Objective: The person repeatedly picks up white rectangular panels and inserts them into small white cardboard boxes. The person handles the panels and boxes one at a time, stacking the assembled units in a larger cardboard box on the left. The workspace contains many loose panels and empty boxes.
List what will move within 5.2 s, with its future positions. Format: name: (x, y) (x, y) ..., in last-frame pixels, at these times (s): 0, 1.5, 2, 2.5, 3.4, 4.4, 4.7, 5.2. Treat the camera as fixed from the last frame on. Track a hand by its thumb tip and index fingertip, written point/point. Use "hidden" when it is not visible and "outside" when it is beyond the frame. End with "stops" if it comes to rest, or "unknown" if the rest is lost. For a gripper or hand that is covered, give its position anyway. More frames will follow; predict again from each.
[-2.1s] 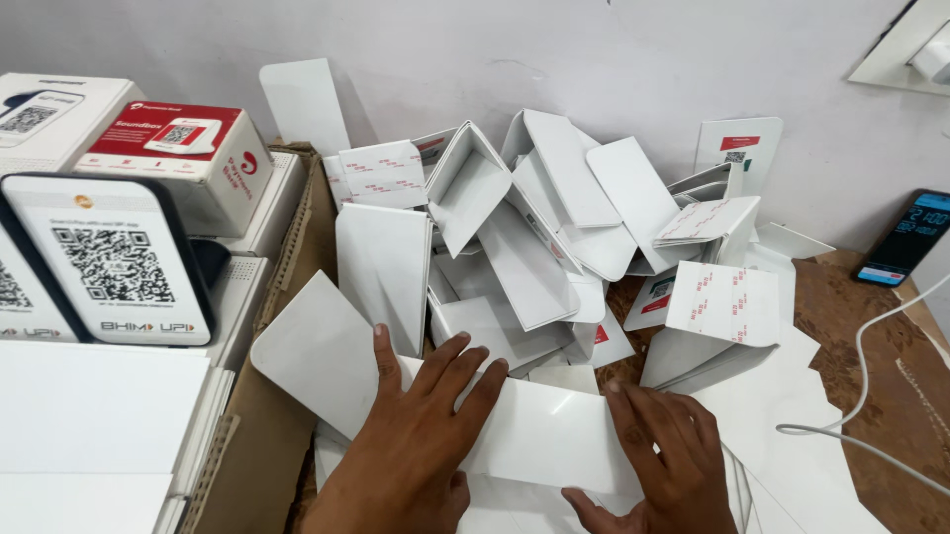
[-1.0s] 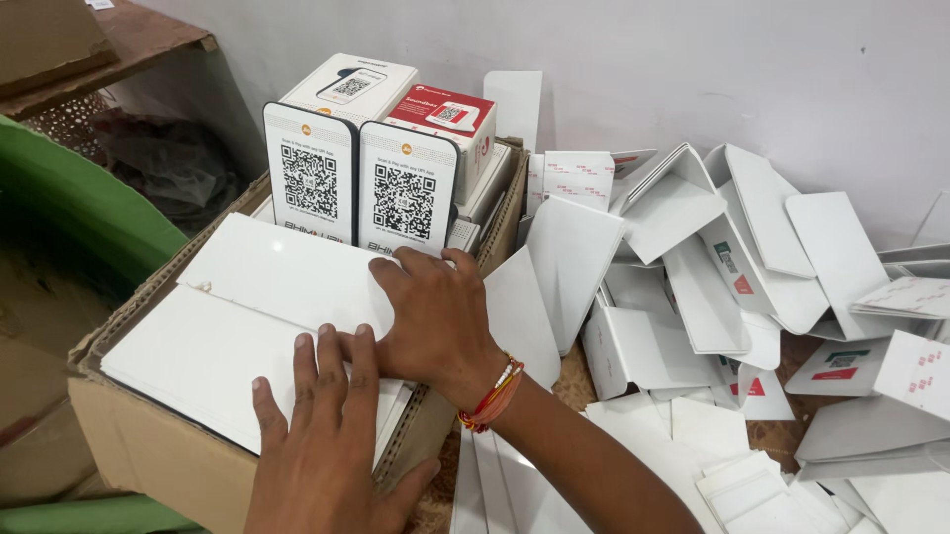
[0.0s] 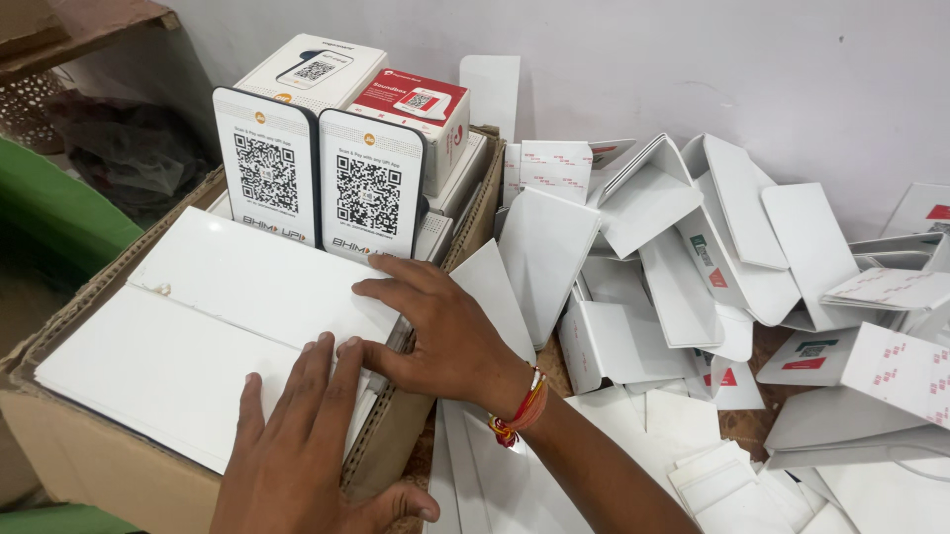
white rectangular panel: (264, 279) (291, 307) stops
white rectangular panel: hidden (613, 526) outside (623, 523) (585, 509) (562, 503) (587, 520) (538, 506)
left hand: (434, 503)/(350, 339) outside/(670, 463) outside/(660, 485) outside/(661, 458) outside/(669, 443) (612, 487)/(619, 470) (646, 511)/(653, 468) (537, 493)/(537, 456)

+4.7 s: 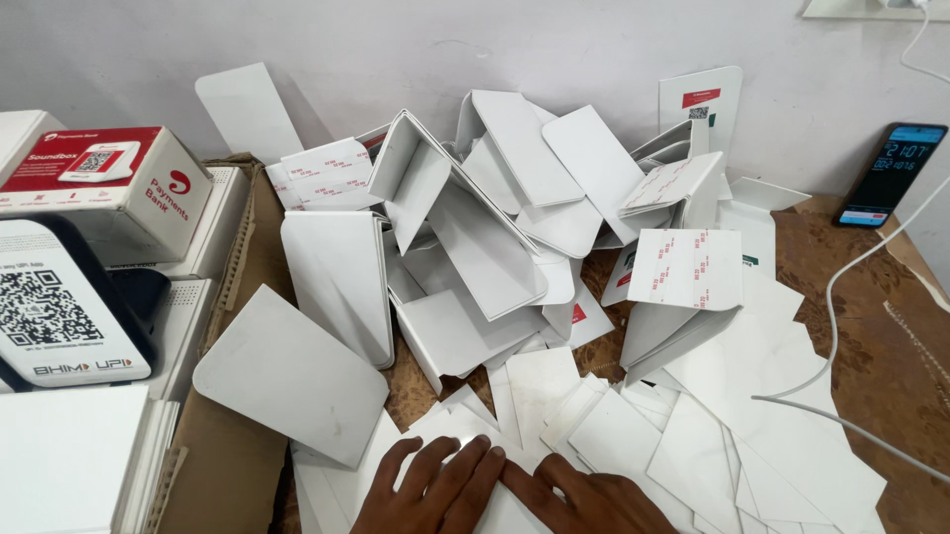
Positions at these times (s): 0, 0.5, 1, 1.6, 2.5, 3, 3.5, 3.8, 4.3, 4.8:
white rectangular panel: (490, 504) (426, 519) (212, 530) outside outside stops
left hand: (489, 499)/(488, 452) outside/(346, 503) outside outside outside outside outside/(322, 513) (501, 531)/(470, 472) outside/(510, 430) (493, 524)/(510, 432)
right hand: (525, 517)/(512, 463) (490, 531)/(457, 472) outside/(229, 504) outside outside outside (481, 505)/(483, 459) (530, 504)/(531, 456) outside/(579, 458) outside/(581, 458)

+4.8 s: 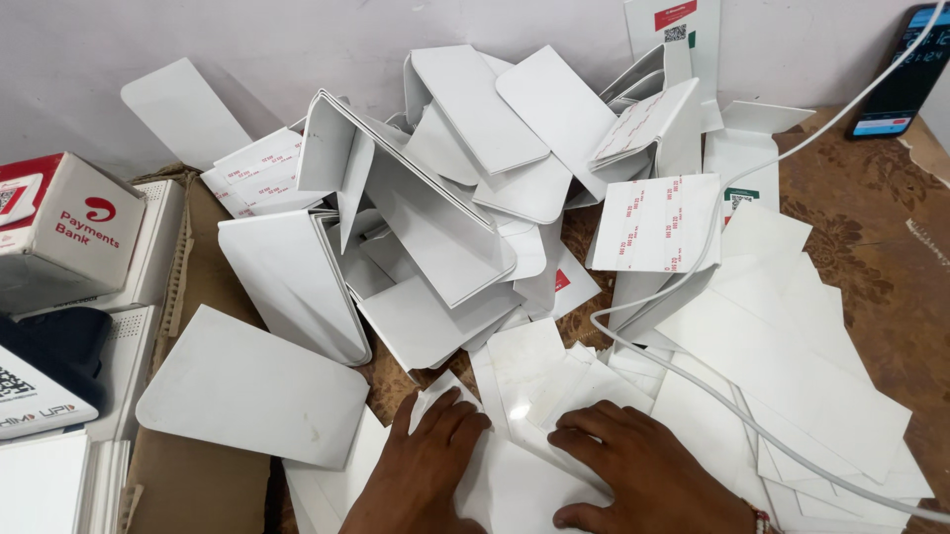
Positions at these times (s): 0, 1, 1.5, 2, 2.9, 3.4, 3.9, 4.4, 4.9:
white rectangular panel: (522, 487) (472, 489) (365, 504) outside outside outside outside outside outside
left hand: (470, 520)/(482, 423) (422, 483)/(418, 410) outside/(316, 519) outside outside outside outside outside outside
right hand: (562, 521)/(557, 441) (538, 527)/(522, 469) outside/(412, 500) outside outside outside outside outside outside/(197, 475)

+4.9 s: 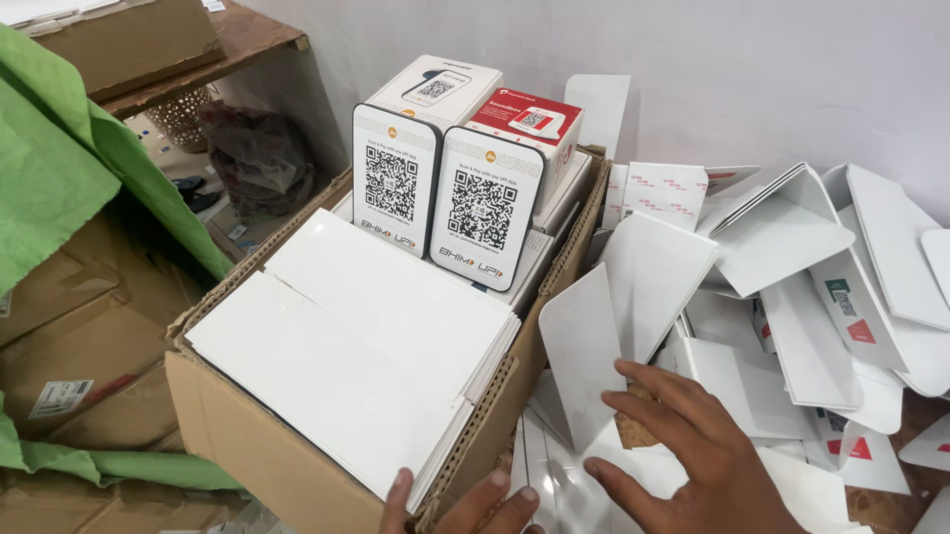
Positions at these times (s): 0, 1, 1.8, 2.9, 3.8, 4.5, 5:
white rectangular panel: hidden outside outside (652, 520) (399, 436) (323, 368) (318, 372)
left hand: (540, 530)/(530, 510) outside/(694, 530) outside/(700, 467) (629, 492)/(593, 453) (378, 483)/(302, 447) (304, 437)/(249, 417) (302, 432)/(271, 408)
right hand: (598, 469)/(609, 401) outside outside outside outside/(495, 409) (345, 475)/(378, 385) (342, 476)/(369, 394)

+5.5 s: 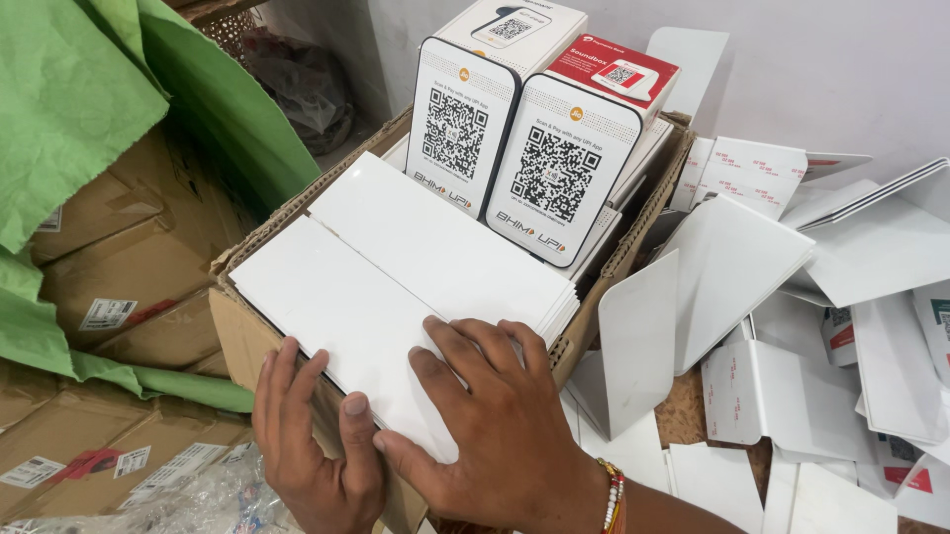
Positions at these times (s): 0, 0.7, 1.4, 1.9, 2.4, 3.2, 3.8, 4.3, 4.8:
white rectangular panel: hidden hidden outside outside outside outside outside outside (477, 464)
left hand: (357, 393)/(322, 361) (517, 522)/(492, 488) outside/(730, 527) outside/(741, 530) outside outside outside (551, 523)/(550, 481) (381, 508)/(292, 406)
right hand: (389, 448)/(422, 362) (592, 527)/(621, 464) outside outside outside outside outside outside outside/(592, 480)

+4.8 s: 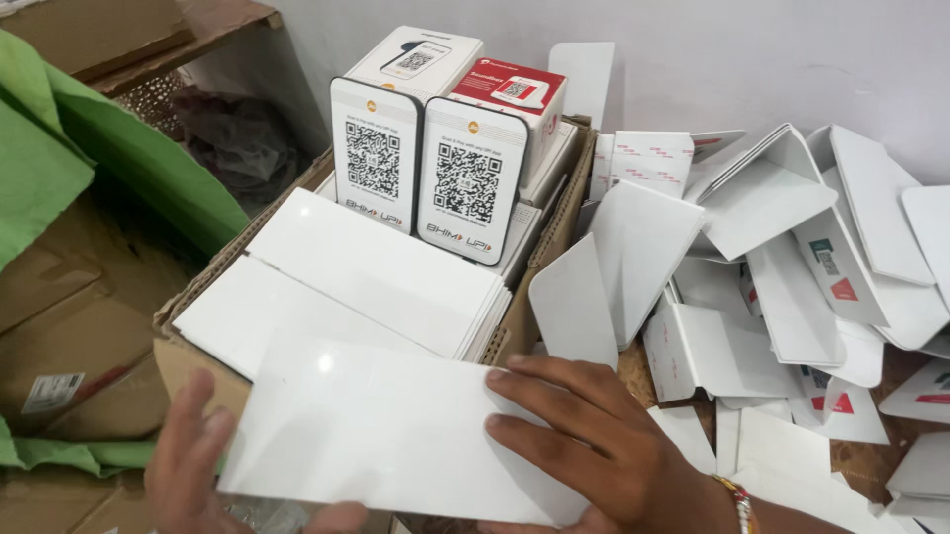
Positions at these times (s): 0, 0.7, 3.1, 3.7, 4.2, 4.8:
white rectangular panel: (401, 430) (283, 335) (374, 370) hidden hidden hidden
left hand: (328, 490)/(234, 412) (283, 418)/(181, 368) (604, 528)/(583, 504) outside outside outside/(691, 533)
right hand: (502, 523)/(497, 424) (325, 430)/(339, 351) outside/(757, 524) outside outside outside

